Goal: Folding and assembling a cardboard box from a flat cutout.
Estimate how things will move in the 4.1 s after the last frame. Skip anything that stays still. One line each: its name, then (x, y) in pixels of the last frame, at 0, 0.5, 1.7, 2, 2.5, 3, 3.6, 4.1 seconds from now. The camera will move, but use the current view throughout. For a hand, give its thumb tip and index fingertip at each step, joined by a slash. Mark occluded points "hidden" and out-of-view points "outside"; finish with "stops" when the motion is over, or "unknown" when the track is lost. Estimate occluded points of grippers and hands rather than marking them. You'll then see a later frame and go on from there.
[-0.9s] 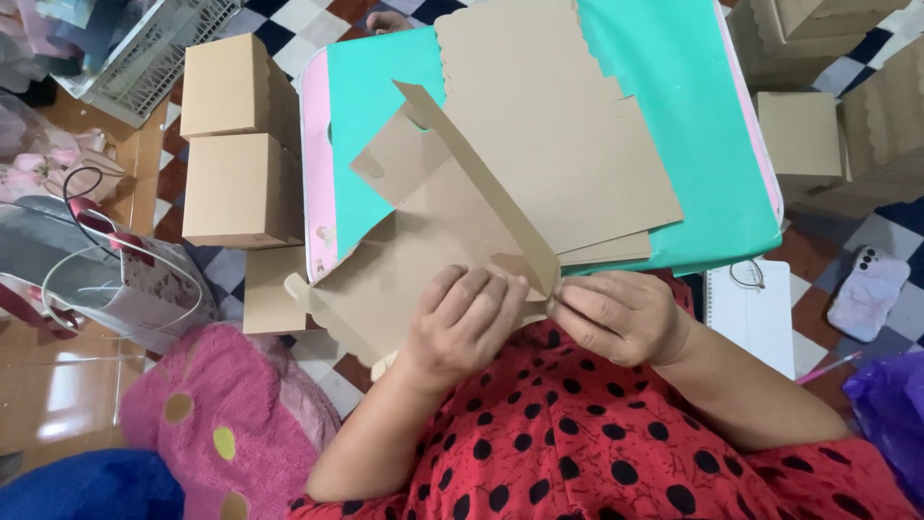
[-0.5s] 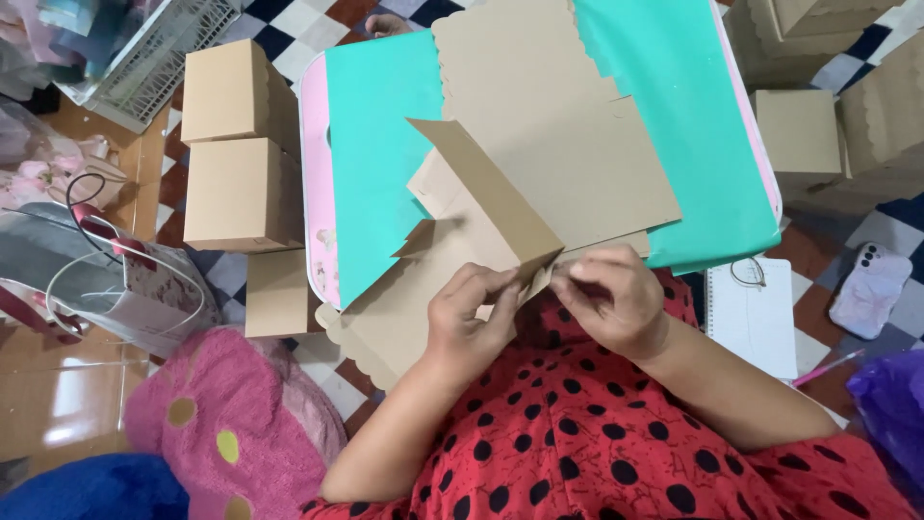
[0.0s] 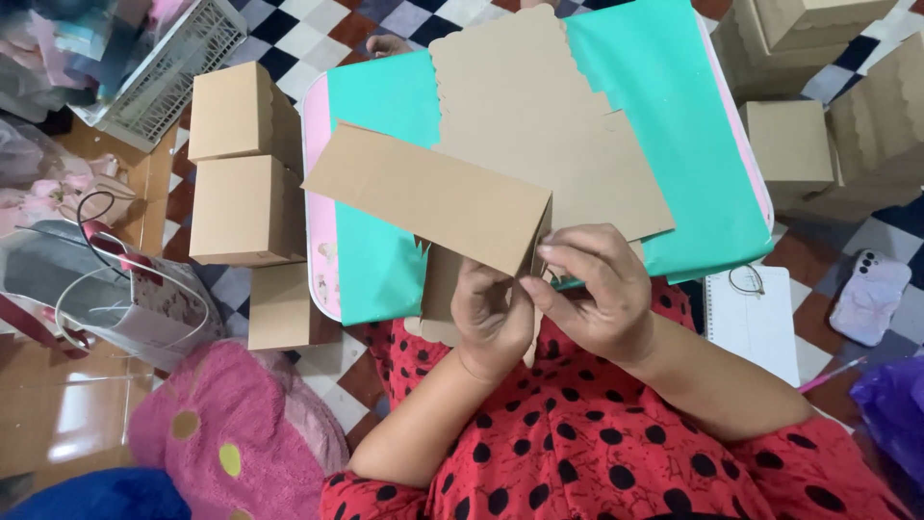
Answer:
brown cardboard box cutout: (462, 238) (467, 239) (468, 239) (467, 241) (469, 238) (474, 236) (477, 233) (482, 242)
left hand: (523, 269)/(511, 278) (521, 249)/(517, 254) (518, 260)/(509, 267) (520, 260)/(509, 267) (520, 263)/(512, 270) (529, 265)/(525, 257) (543, 268)/(542, 258) (524, 258)/(518, 269)
right hand: (528, 279)/(541, 247) (554, 243)/(550, 236) (542, 258)/(546, 257) (537, 256)/(540, 255) (542, 259)/(547, 260) (544, 263)/(554, 251) (553, 272)/(552, 250) (588, 261)/(571, 239)

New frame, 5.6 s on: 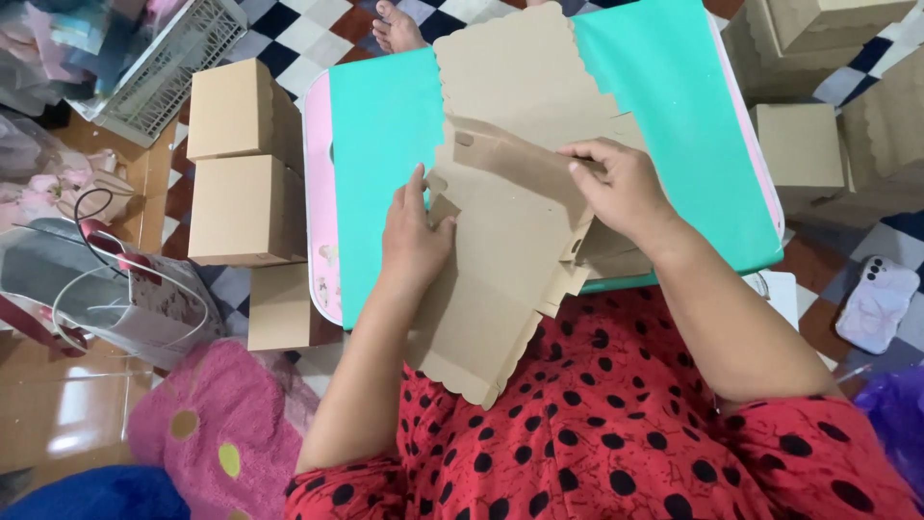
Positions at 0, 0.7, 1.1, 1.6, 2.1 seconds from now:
brown cardboard box cutout: (498, 253) (525, 242) (548, 232) (528, 235) (571, 183)
left hand: (447, 223)/(416, 169) (456, 261)/(487, 191) (549, 311)/(584, 297) (576, 309)/(585, 282) (570, 327)/(562, 309)
right hand: (567, 164)/(560, 152) (627, 199)/(606, 205) (679, 235)/(659, 229) (616, 259)/(626, 242) (591, 329)/(575, 315)

